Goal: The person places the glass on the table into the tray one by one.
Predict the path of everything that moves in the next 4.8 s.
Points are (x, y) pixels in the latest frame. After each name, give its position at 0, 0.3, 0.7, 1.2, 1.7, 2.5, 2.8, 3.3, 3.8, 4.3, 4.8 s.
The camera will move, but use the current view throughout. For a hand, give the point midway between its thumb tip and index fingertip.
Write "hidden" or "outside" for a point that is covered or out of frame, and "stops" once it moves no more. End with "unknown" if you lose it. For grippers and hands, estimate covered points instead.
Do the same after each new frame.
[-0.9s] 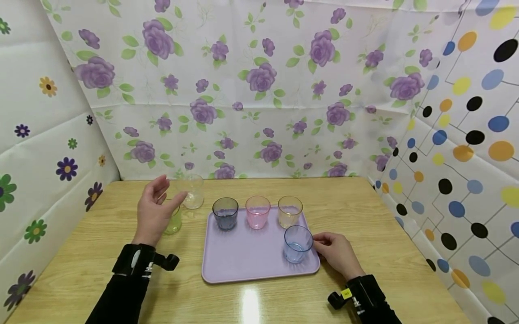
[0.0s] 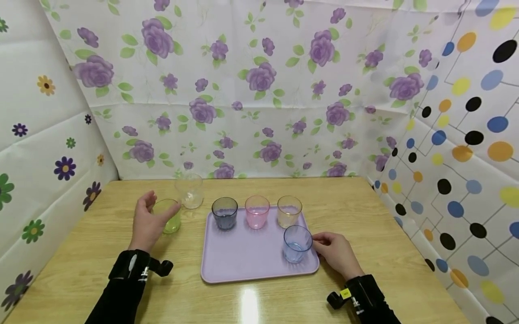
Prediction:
green glass cup: (168, 217) (168, 217) (168, 217) (167, 216) (167, 216) (168, 212) (171, 207) (174, 205) (178, 205) (184, 205) (193, 206)
left hand: (164, 196) (167, 202) (168, 206) (168, 213) (169, 214) (171, 209) (174, 205) (177, 202) (181, 201) (187, 201) (195, 202)

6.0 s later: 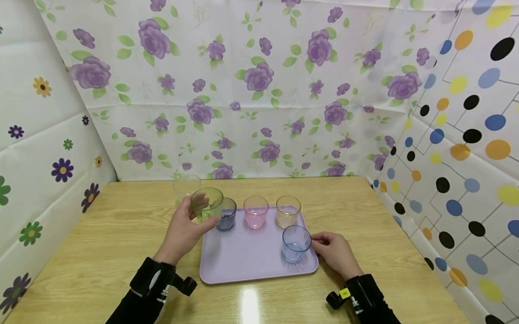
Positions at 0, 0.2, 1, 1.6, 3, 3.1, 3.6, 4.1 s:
green glass cup: (208, 207) (209, 207) (221, 210) (228, 214) (251, 234) (253, 235) (258, 241) (261, 243)
left hand: (211, 203) (213, 204) (223, 208) (231, 212) (253, 232) (254, 234) (260, 239) (262, 241)

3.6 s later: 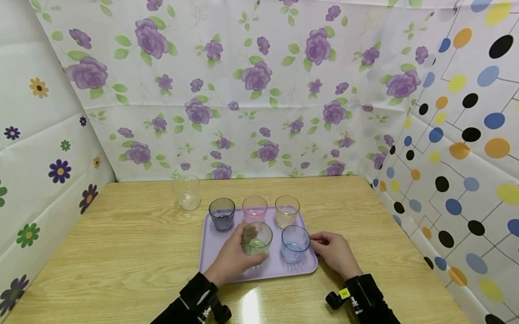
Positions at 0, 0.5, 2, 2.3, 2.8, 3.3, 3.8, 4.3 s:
left hand: (259, 239) (261, 241) (251, 231) (246, 226) (234, 218) (220, 208) (206, 200) (194, 194)

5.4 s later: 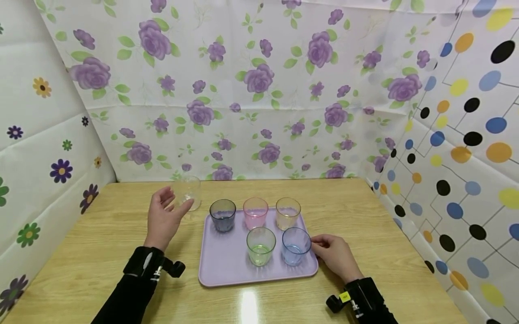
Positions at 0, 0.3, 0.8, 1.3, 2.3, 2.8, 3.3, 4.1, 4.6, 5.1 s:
clear glass cup: (188, 193) (188, 193) (188, 193) (188, 193) (188, 193) (187, 190) (186, 187) (186, 182) stops
left hand: (178, 192) (178, 192) (179, 192) (182, 190) (186, 190) (185, 188) (184, 184) (184, 179) stops

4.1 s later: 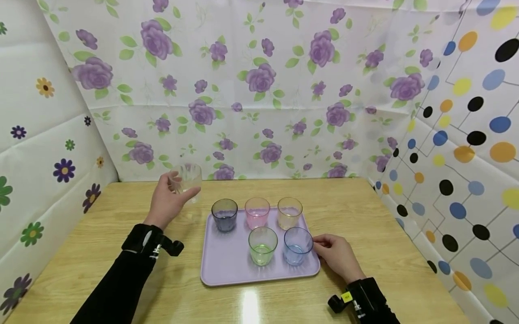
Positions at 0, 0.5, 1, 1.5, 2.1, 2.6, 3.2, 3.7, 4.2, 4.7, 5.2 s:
clear glass cup: (188, 182) (190, 179) (188, 180) (190, 182) (192, 189) (194, 197) (197, 205) (201, 213) (208, 223) (214, 232) (218, 236)
left hand: (186, 178) (188, 175) (186, 175) (188, 177) (192, 183) (195, 190) (197, 199) (202, 208) (209, 218) (215, 227) (219, 233)

